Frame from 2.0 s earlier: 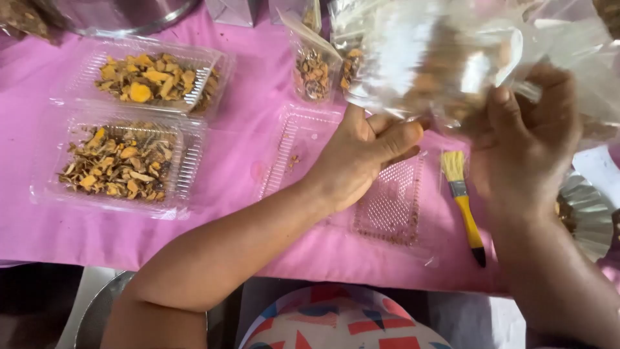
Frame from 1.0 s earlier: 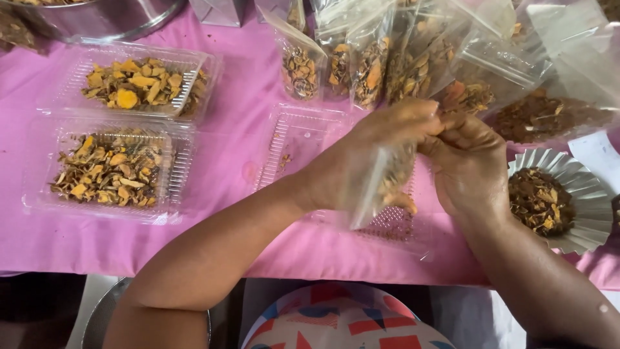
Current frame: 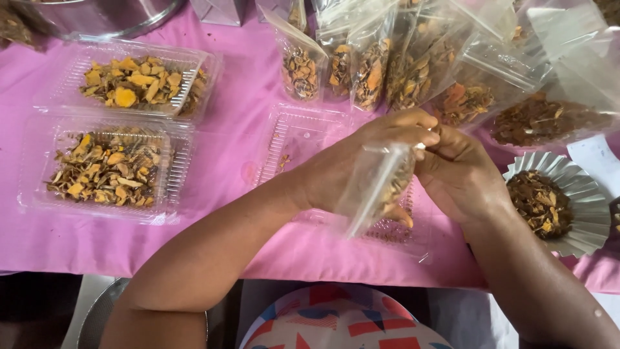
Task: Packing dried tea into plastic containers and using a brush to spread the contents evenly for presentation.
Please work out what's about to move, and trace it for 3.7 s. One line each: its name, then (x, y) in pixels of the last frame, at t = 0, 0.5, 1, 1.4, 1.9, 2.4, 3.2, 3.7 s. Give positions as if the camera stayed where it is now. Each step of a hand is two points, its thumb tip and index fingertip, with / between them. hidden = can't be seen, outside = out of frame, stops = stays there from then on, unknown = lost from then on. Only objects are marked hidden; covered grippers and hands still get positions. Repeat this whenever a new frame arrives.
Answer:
small zip bag of dried tea: (386, 186) (366, 146) (371, 157) (364, 153) (376, 145) (384, 101) (263, 58) (221, 92)
empty clear clamshell container: (327, 174) (327, 174) (327, 174) (327, 174) (327, 174) (327, 174) (330, 180) (336, 187)
left hand: (403, 211)/(427, 139) (401, 201)/(417, 116) (370, 190)/(380, 113) (399, 197)/(414, 104) (404, 200)/(389, 96) (348, 211)/(333, 114) (318, 234)/(354, 213) (330, 240)/(365, 228)
right hand: (416, 152)/(404, 144) (423, 149)/(418, 156) (428, 154)/(425, 148) (418, 157)/(415, 149) (424, 149)/(454, 112) (408, 91)/(417, 71) (290, 59)/(265, 9) (275, 82)/(246, 61)

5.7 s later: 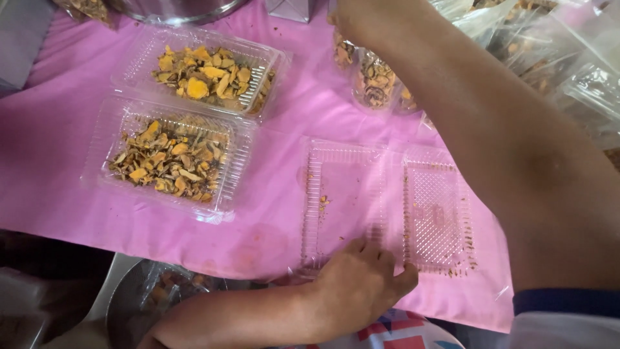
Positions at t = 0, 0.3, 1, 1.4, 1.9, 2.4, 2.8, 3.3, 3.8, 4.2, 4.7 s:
empty clear clamshell container: (392, 213) (388, 214) (345, 289) (322, 296) (315, 299) (314, 296) (315, 295) (320, 315) (325, 319) (250, 320) (171, 318)
clear clamshell container of yellow and brown dried tea: (184, 116) (184, 116) (184, 116) (188, 119) (186, 117) (193, 123) (203, 129) (289, 172) (425, 219) (451, 221) (446, 218)
left hand: (388, 279)/(408, 266) (387, 285)/(403, 270) outside outside outside outside (308, 348)/outside outside outside outside outside

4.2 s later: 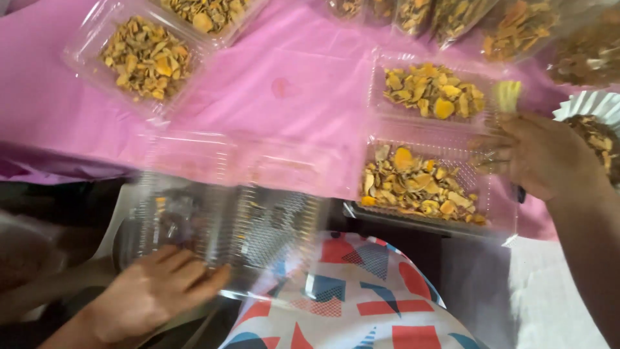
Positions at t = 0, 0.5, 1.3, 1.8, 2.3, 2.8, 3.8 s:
empty clear clamshell container: (232, 218) (169, 240) (179, 245) (182, 240) (200, 225) stops
clear clamshell container of yellow and brown dried tea: (431, 138) (429, 139) (413, 150) (405, 146) (410, 149) (374, 141) (400, 120)
yellow-handled brush: (508, 105) (508, 105) (508, 105) (508, 105) (508, 105) (508, 105) (502, 129)
left hand: (202, 288)/(227, 270) (162, 308)/(176, 282) (173, 305)/(183, 266) (190, 278)/(200, 246) (256, 286)/(253, 268) (354, 257)/(360, 239) (374, 189)/(403, 172)
right hand: (505, 118)/(486, 123) (509, 121)/(487, 133) (488, 128)/(475, 130) (466, 124)/(485, 102) (464, 166)/(465, 142) (403, 183)/(403, 166) (515, 187)/(504, 165)

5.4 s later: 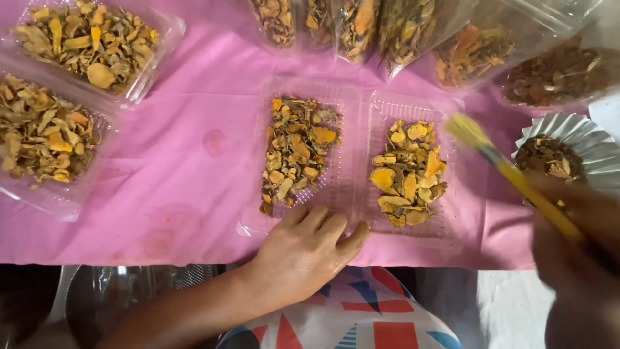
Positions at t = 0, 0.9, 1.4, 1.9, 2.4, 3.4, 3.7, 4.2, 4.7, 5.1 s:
yellow-handled brush: (523, 186) (493, 204) (490, 198) (514, 213) (534, 229) (517, 257) (532, 196) (587, 193) (562, 198) (560, 200)
pale round dried slice: hidden hidden hidden hidden hidden (388, 164) (408, 172) (404, 119) (389, 121) (389, 121)
left hand: (338, 234)/(359, 226) (337, 233)/(360, 229) (336, 237)/(364, 227) (342, 236)/(361, 229) (362, 226)/(361, 239) (386, 169)/(403, 132) (405, 175)/(420, 122) (416, 90)/(414, 133) (360, 169)/(362, 196) (356, 200)/(367, 212)
right hand: (540, 216)/(535, 184) (505, 231)/(513, 205) (498, 223)/(493, 205) (551, 247)/(557, 236) (550, 248)/(564, 232) (515, 269)/(533, 251) (565, 193)/(582, 190) outside/(579, 205) outside/(585, 200) outside/(575, 203)

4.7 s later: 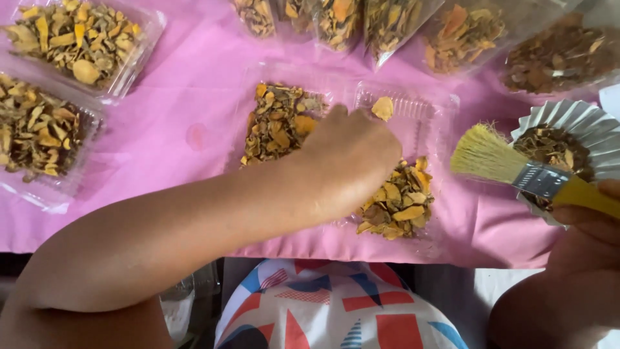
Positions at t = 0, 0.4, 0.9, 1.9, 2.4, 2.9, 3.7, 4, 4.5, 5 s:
yellow-handled brush: (567, 189) (558, 188) (487, 236) (579, 188) (574, 196) (574, 192) (565, 186) (519, 197) (573, 196) (578, 197)
small yellow dried slice: hidden hidden (391, 162) (374, 127) (366, 110) stops
orange dried slice: hidden hidden hidden hidden hidden hidden (425, 155) (426, 130) (401, 114) (380, 99)
left hand: (353, 160)/(354, 187) (349, 192)/(360, 205) (384, 165)/(392, 172) (364, 141)/(365, 137) (400, 179)/(394, 189) (412, 171)/(402, 193) (421, 153)/(431, 143) (419, 129)/(427, 118) (377, 138)/(378, 138) (417, 171)/(413, 189)
right hand: outside/(599, 192) outside/(587, 195) (531, 273)/(548, 248) outside/(613, 194) outside/(602, 206) outside/(606, 198) outside/(583, 203) (584, 191)/(564, 188) outside/(608, 196) outside/(613, 199)

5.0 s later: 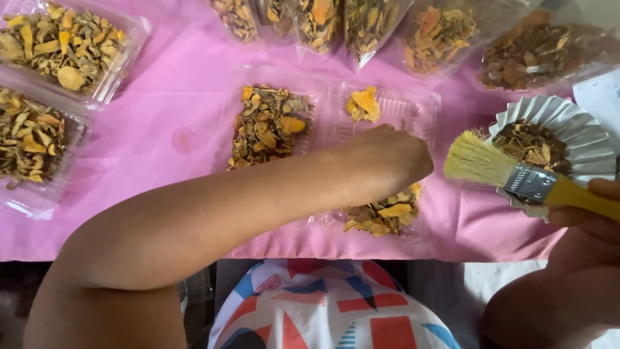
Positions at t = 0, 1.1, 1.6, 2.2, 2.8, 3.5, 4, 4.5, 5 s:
yellow-handled brush: (562, 191) (535, 189) (535, 192) (541, 196) (509, 217) (495, 223) (518, 198) (527, 198) (532, 198)
left hand: (404, 169)/(401, 186) (348, 98)/(353, 115) (354, 172)/(352, 180) (343, 173)/(354, 191) (349, 164)/(366, 177) (341, 161)/(370, 171) (365, 135)/(396, 104) (390, 130)/(381, 149) (393, 169)/(385, 188)
right hand: outside/(595, 191) (610, 204)/(578, 189) (608, 220)/(555, 210) (605, 230)/(563, 215) (592, 238)/(557, 227) (547, 223)/(549, 223) (568, 210)/(555, 218) (575, 219)/(558, 217) (586, 226)/(548, 202)

